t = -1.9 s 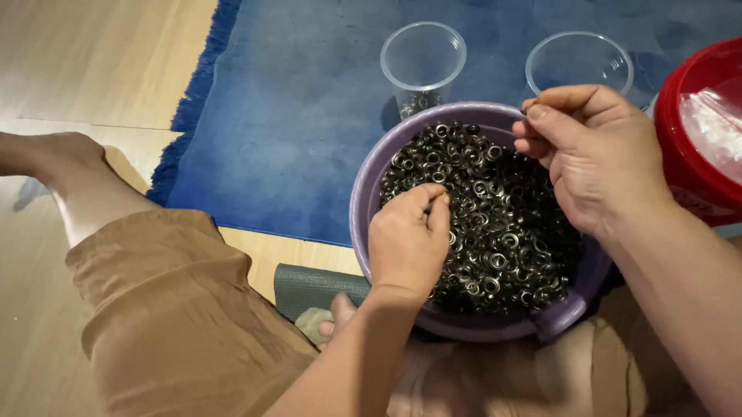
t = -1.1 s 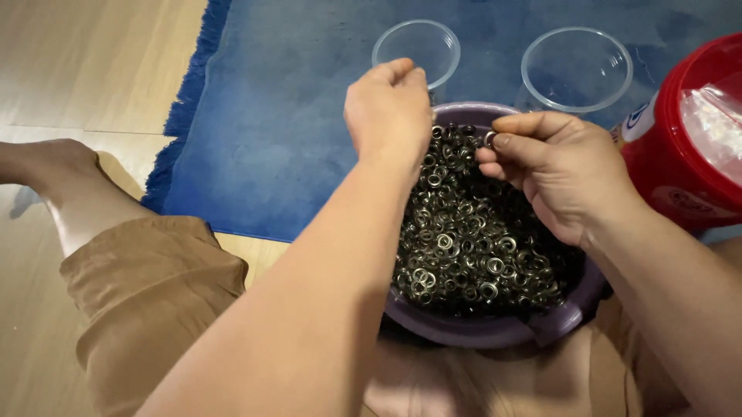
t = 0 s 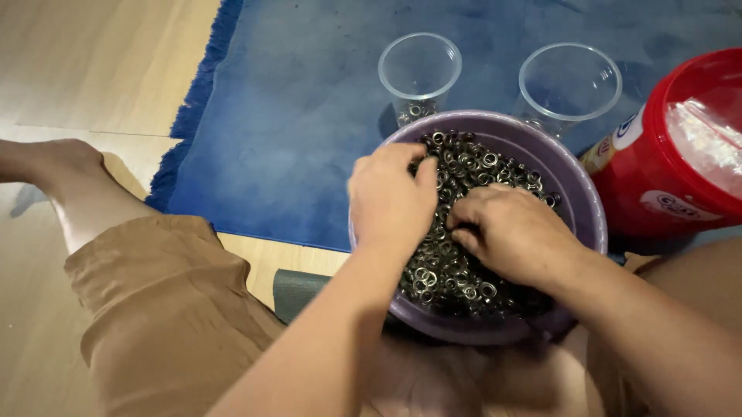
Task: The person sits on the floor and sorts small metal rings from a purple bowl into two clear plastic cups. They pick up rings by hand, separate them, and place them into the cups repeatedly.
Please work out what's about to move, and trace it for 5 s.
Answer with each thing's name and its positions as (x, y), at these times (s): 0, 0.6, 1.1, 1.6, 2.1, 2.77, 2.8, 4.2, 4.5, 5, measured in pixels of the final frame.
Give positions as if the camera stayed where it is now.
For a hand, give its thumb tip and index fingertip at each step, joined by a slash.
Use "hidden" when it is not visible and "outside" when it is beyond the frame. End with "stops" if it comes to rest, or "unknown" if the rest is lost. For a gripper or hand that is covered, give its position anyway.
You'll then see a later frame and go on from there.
small metal ring: hidden hidden hidden (463, 239) (454, 242) (593, 97) (594, 94) hidden hidden hidden
small metal ring: hidden hidden hidden hidden hidden hidden hidden (515, 156) (583, 101) hidden
left hand: (428, 164)/(421, 154) (350, 229)/(331, 194) (352, 258)/(328, 230) (461, 257)/(463, 239) (450, 252)/(447, 246) (456, 266)/(458, 263) (455, 265)/(459, 260) (443, 270)/(439, 258) (441, 262)/(432, 240) (430, 253)/(433, 254)
right hand: (457, 237)/(451, 226) (463, 231)/(458, 225) (467, 251)/(462, 245) (476, 240)/(454, 228) (468, 242)/(451, 231) (576, 126)/(586, 102) (575, 124)/(590, 97) (527, 167)/(526, 150) (585, 109)/(599, 91) (460, 252)/(452, 242)

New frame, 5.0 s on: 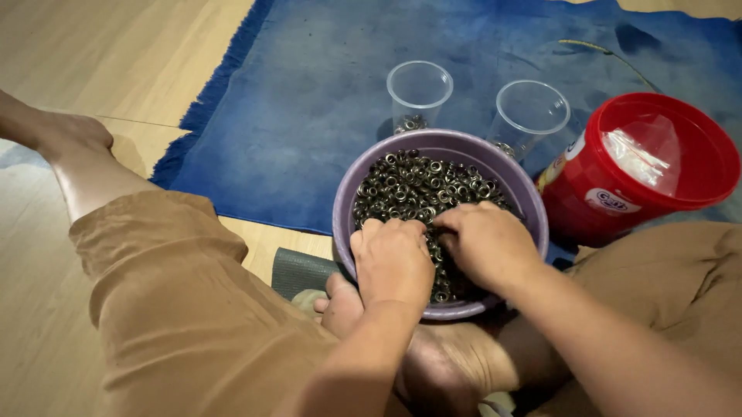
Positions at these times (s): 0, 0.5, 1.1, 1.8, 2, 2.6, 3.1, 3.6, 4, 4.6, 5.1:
small metal ring: hidden hidden hidden hidden hidden hidden hidden hidden (428, 228) (436, 218) (549, 117)
left hand: (419, 239)/(421, 240) (425, 231)/(426, 215) (421, 233)/(408, 190) (421, 247)/(424, 234) (419, 245)/(407, 240) (410, 240)/(417, 232) (433, 234)/(423, 233) (424, 248)/(422, 250) (421, 232)/(418, 229) (434, 229)/(431, 218) (427, 237)/(434, 226)
right hand: (446, 237)/(438, 231) (434, 225)/(429, 221) (425, 237)/(418, 228) (552, 123)/(540, 113) (518, 146)/(510, 143) (439, 233)/(435, 223) (430, 222)/(421, 210) (442, 242)/(443, 244) (427, 238)/(414, 220) (446, 210)/(445, 211) (550, 119)/(545, 126)

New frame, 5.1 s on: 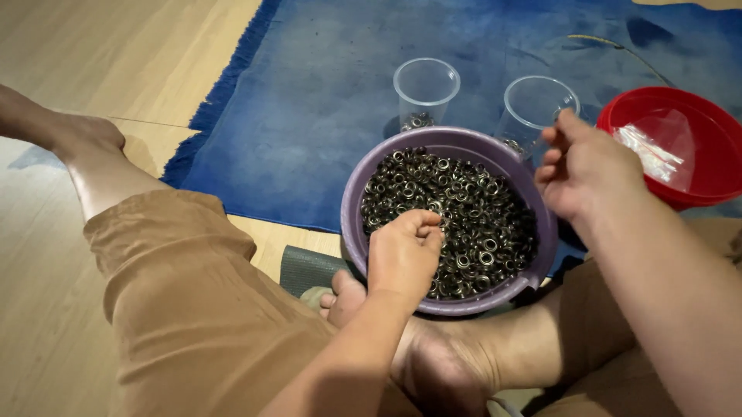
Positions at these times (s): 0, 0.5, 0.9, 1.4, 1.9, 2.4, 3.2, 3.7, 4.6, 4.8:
clear plastic cup: (533, 115) (533, 115) (533, 115) (535, 111) (547, 127) stops
small metal ring: hidden hidden hidden hidden hidden hidden hidden (497, 176) (457, 129) (450, 83)
left hand: (437, 234)/(443, 223) (427, 228)/(436, 209) (430, 225)/(427, 200) (438, 224)/(433, 212) (441, 227)/(436, 213) (439, 239)/(437, 226) (435, 243)/(441, 241) stops
right hand: (562, 115)/(557, 121) (453, 203)/(447, 192) (443, 224)/(440, 221) (533, 153)/(515, 143) (527, 168)/(536, 158) (471, 208)/(470, 194) (452, 233)/(445, 228) (500, 175)/(503, 163) (459, 130)/(464, 119) (453, 96)/(455, 81)

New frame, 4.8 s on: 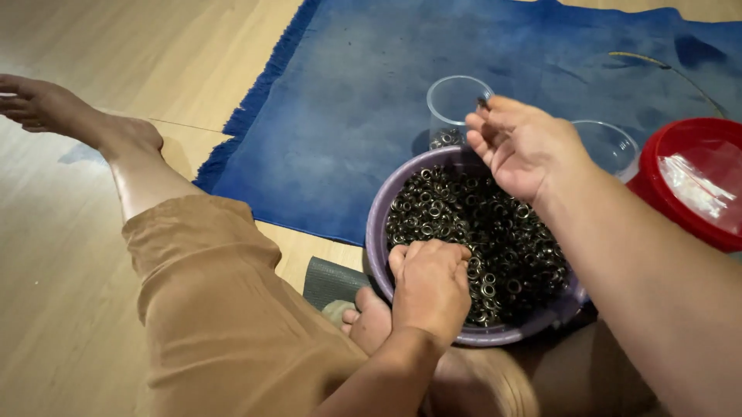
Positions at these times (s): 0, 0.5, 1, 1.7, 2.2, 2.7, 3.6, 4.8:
left hand: (462, 262)/(468, 260) (446, 238)/(446, 228) (459, 246)/(454, 239) (456, 257)/(448, 237) (436, 245)/(435, 244) (443, 250)/(437, 251) (446, 246)/(445, 247) (435, 242)/(441, 241)
right hand: (486, 117)/(488, 101) (446, 254)/(438, 236) (487, 152)/(490, 157) (465, 235)/(457, 226) (465, 161)/(474, 150) (464, 213)/(461, 196) (471, 198)/(473, 191) (457, 249)/(450, 226)

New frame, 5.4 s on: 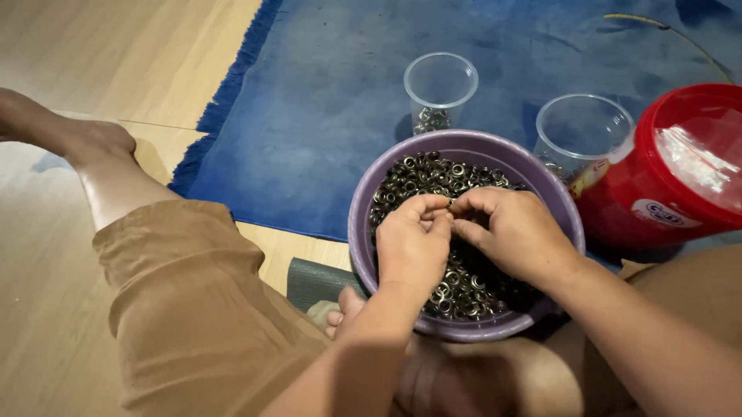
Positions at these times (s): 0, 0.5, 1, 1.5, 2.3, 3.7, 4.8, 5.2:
small metal ring: hidden hidden hidden hidden hidden (457, 192) (459, 180) (420, 86)
left hand: (442, 219)/(447, 204) (443, 209)/(451, 210) (423, 112)/(434, 115) (434, 136)/(442, 133) (454, 163)/(450, 175) (449, 190)/(452, 189) (450, 182)/(452, 176) (413, 89)/(421, 97)
right hand: (453, 225)/(451, 216) (459, 215)/(455, 206) (476, 224)/(470, 216) (469, 234)/(468, 228) (473, 202)/(467, 187) (464, 193)/(457, 199) (470, 187)/(463, 185) (450, 235)/(451, 225)

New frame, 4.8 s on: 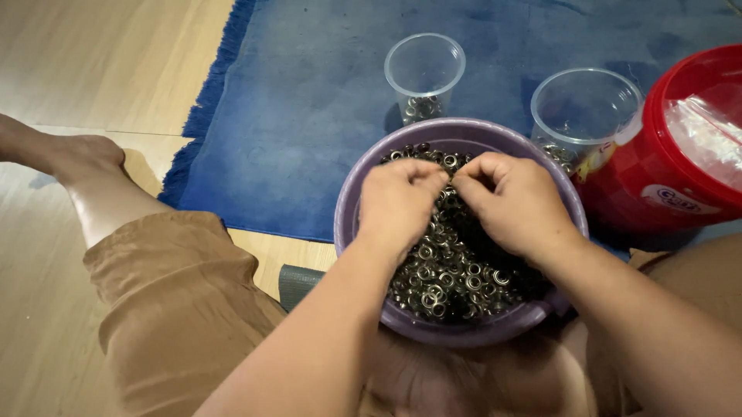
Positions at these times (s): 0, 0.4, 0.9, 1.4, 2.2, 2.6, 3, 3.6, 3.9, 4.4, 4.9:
clear plastic cup: (423, 80) (423, 80) (419, 78) (422, 82) (309, 162) (300, 196) (291, 203) (291, 209) (276, 221) stops
small metal ring: (450, 175) (402, 75) hidden hidden hidden hidden hidden hidden hidden hidden hidden
left hand: (440, 178)/(443, 170) (395, 79)/(404, 86) (411, 90)/(401, 88) (388, 107)/(409, 96) (309, 175)/(305, 171) (311, 219)/(305, 207) (298, 220)/(298, 218) (304, 233)/(289, 205) (421, 243)/(415, 202) (303, 183)/(294, 178) (388, 201)/(393, 195)
right hand: (461, 183)/(454, 180) (445, 233)/(446, 221) (447, 226)/(450, 228) (450, 225)/(451, 227) (453, 222)/(453, 216) (464, 224)/(460, 219) (471, 226)/(462, 216) (475, 225)/(462, 213) (448, 225)/(445, 207) (452, 232)/(446, 217) (450, 228)/(448, 222)

